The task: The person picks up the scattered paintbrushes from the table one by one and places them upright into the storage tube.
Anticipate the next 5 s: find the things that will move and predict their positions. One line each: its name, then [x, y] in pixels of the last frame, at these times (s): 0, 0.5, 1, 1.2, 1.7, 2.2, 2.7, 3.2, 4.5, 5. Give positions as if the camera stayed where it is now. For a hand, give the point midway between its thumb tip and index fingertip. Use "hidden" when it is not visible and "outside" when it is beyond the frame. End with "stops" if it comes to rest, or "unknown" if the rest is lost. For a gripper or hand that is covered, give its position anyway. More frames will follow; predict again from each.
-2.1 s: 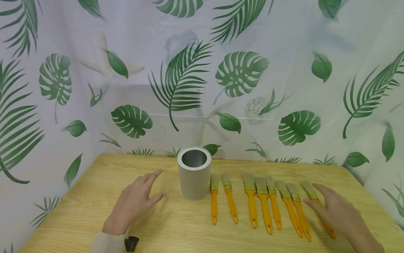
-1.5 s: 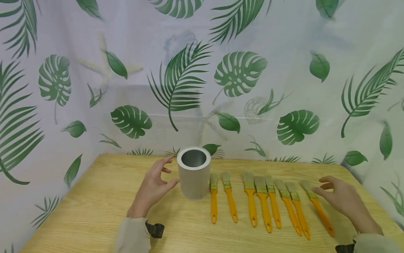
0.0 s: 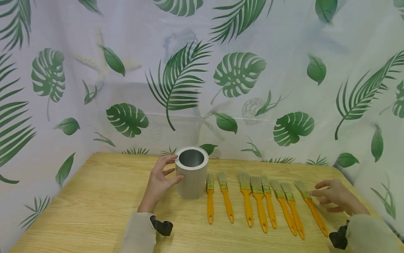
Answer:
orange-handled paintbrush: [311, 204] [310, 205] [312, 203] [312, 203] [308, 191] [298, 180] [288, 176] [272, 169] [241, 152] [233, 147]
right hand: [309, 184] [306, 194] unknown

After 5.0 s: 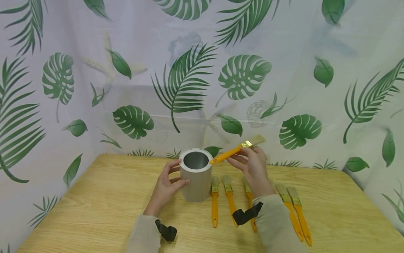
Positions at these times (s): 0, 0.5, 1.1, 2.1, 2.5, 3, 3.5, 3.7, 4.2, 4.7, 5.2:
orange-handled paintbrush: [238, 149] [229, 147] [199, 162] stops
right hand: [245, 144] [236, 143] [232, 155] [267, 167] [279, 173] [294, 179] [305, 187] [303, 192] [300, 198] stops

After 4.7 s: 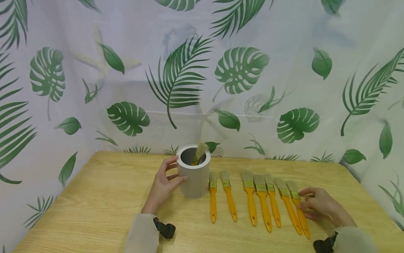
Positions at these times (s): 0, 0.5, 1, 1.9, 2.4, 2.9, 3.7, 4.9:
orange-handled paintbrush: [299, 207] [300, 207] [301, 203] [293, 190] [279, 180] [265, 175] [253, 170] [245, 157]
right hand: [296, 194] [296, 193] [298, 189] [292, 177] [280, 170] [269, 165] [259, 161] [255, 150]

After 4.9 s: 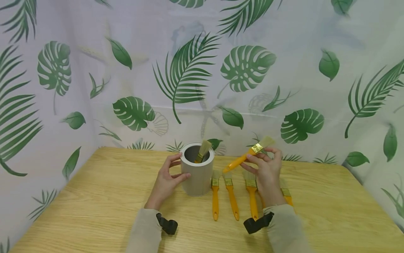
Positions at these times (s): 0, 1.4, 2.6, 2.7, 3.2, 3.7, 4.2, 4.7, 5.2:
orange-handled paintbrush: [247, 155] [229, 143] [195, 153] stops
right hand: [258, 149] [240, 139] [234, 146] [236, 147] [242, 151] [249, 156] [259, 160] [270, 163] [279, 166]

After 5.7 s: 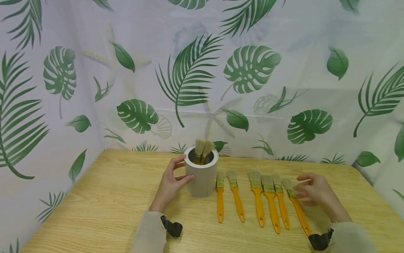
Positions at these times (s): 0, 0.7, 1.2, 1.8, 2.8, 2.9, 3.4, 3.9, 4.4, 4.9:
orange-handled paintbrush: [296, 204] [296, 204] [296, 205] [294, 198] [282, 181] [281, 180] [275, 173] [267, 168] [261, 160] [253, 153]
right hand: [294, 177] [295, 189] [292, 192] [293, 183] [284, 169] [283, 168] [277, 164] [271, 158] [267, 153] [261, 148]

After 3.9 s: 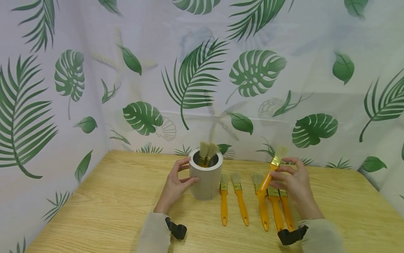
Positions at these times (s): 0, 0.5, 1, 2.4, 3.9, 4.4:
orange-handled paintbrush: [272, 171] [266, 164] [258, 156] [230, 146] [197, 158] [197, 158]
right hand: [276, 162] [271, 156] [266, 151] [236, 145] [287, 181] [283, 189]

